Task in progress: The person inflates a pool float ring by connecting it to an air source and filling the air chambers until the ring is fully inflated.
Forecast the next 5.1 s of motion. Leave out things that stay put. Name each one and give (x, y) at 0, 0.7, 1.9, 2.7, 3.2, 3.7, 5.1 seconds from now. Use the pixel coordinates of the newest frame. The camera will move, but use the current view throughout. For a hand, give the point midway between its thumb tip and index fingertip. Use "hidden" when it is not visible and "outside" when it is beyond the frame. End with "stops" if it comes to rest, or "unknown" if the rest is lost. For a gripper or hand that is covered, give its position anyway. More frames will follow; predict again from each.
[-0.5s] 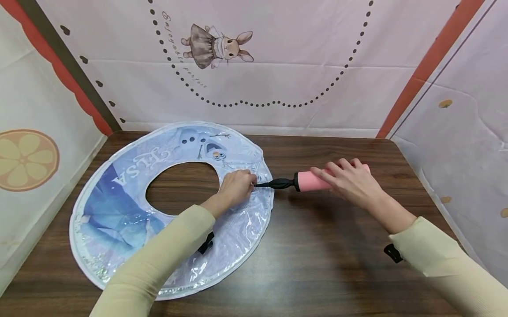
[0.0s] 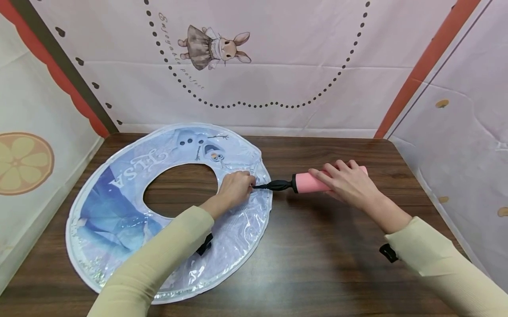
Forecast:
left hand: (249, 188) (249, 188) (247, 188) (246, 188) (245, 189) (246, 188) (277, 184)
right hand: (316, 182) (315, 182) (315, 179) (312, 176) (312, 168) (310, 176) (312, 178)

